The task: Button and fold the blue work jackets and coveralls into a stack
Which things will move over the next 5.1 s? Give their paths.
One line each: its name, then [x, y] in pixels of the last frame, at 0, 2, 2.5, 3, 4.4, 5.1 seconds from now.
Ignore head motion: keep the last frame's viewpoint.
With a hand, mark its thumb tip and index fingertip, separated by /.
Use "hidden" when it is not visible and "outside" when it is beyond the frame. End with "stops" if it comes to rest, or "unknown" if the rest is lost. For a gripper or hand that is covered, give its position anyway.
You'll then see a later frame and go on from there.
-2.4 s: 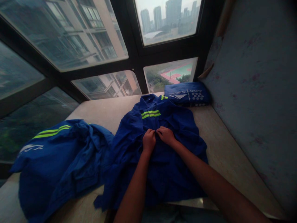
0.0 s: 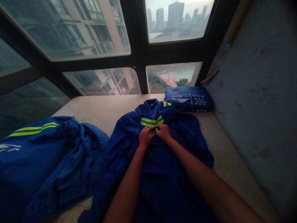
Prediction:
blue work jacket with neon stripes: [155, 160] hidden hidden [75, 143] stops
blue work jacket with neon stripes: [188, 98] [188, 98] [188, 98] [188, 98] [168, 154] [161, 155]
right hand: [156, 128]/[154, 127] [180, 151]/[175, 149] [179, 148]/[174, 146] [186, 123]/[184, 116] [172, 110]/[172, 104] [179, 156]/[174, 142]

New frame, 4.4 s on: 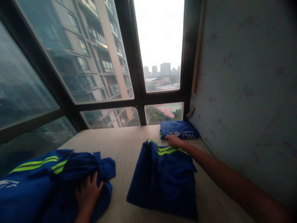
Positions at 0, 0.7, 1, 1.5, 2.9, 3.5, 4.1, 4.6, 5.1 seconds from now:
blue work jacket with neon stripes: [165, 177] [161, 185] [160, 186] [163, 174] [149, 182] [144, 179] [152, 186] [154, 188] [160, 183]
left hand: [99, 181]/[97, 173] [146, 195]/[146, 182] [143, 197]/[144, 185] [147, 188]/[145, 178] [110, 208]/[112, 208] [93, 203]/[88, 205] [106, 205]/[93, 212] [103, 205]/[96, 209] [102, 187]/[98, 181]
right hand: [165, 137]/[165, 133] [178, 186]/[171, 170] [174, 177]/[169, 174] [175, 142]/[176, 139] [148, 174]/[148, 168] [191, 171]/[187, 165] [177, 147]/[178, 144] [175, 147]/[174, 143] [208, 140]/[208, 133]

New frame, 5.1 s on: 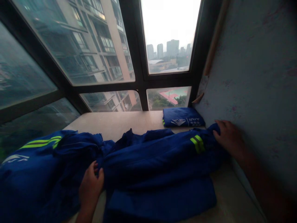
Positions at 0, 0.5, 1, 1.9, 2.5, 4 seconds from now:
blue work jacket with neon stripes: [158, 167] [158, 170] [155, 170] [151, 168] [152, 169] [149, 171]
left hand: [102, 167]/[98, 162] [126, 167]/[127, 160] [117, 166]/[120, 158] [189, 149]/[189, 146] [186, 150]/[188, 149] [185, 148]/[185, 146]
right hand: [214, 129]/[214, 121] [183, 148]/[179, 141] [186, 140]/[183, 133] [191, 146]/[189, 141] [190, 147]/[188, 146] [188, 145]/[188, 149]

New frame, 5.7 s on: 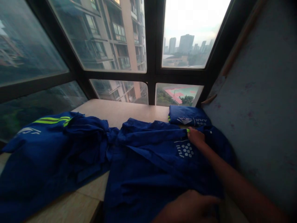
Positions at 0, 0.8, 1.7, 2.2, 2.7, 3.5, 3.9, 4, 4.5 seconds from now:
blue work jacket with neon stripes: [162, 161] [167, 160] [167, 162] [161, 162] [156, 158] [103, 150] [77, 146] [81, 145] [81, 145]
right hand: [187, 132]/[188, 132] [129, 154]/[127, 156] [228, 184]/[221, 174] [194, 161]/[200, 154] [181, 160]/[181, 151] [188, 167]/[184, 162] [186, 166]/[182, 163] [186, 166]/[181, 162] [191, 139]/[190, 134]

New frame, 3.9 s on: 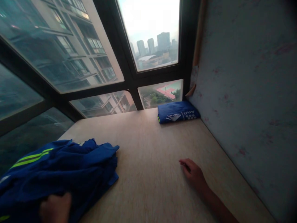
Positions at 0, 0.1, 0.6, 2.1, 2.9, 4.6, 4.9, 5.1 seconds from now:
blue coveralls with neon stripes: [178, 112] [178, 112] [178, 112] [167, 153] [150, 175] hidden [162, 166] [166, 166]
left hand: [66, 185]/[64, 180] [78, 183]/[76, 178] [147, 157]/[149, 158] [132, 157]/[133, 154] [123, 165]/[119, 161] unknown
right hand: [184, 166]/[179, 163] [183, 165]/[179, 163] [183, 136]/[182, 130] [167, 123]/[167, 118] [165, 163]/[165, 166] unknown

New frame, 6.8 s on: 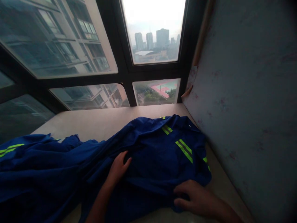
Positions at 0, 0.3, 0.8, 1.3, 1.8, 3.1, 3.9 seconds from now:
blue coveralls with neon stripes: [144, 164] [144, 162] [139, 159] [140, 158] [141, 159] [142, 166] [138, 167]
left hand: [130, 158]/[129, 153] [152, 154]/[153, 149] [179, 134]/[174, 132] [177, 134]/[178, 133] [179, 134]/[178, 135] [136, 161]/[138, 154] [186, 147]/[185, 144]
right hand: [178, 199]/[173, 195] [176, 132]/[172, 132] unknown

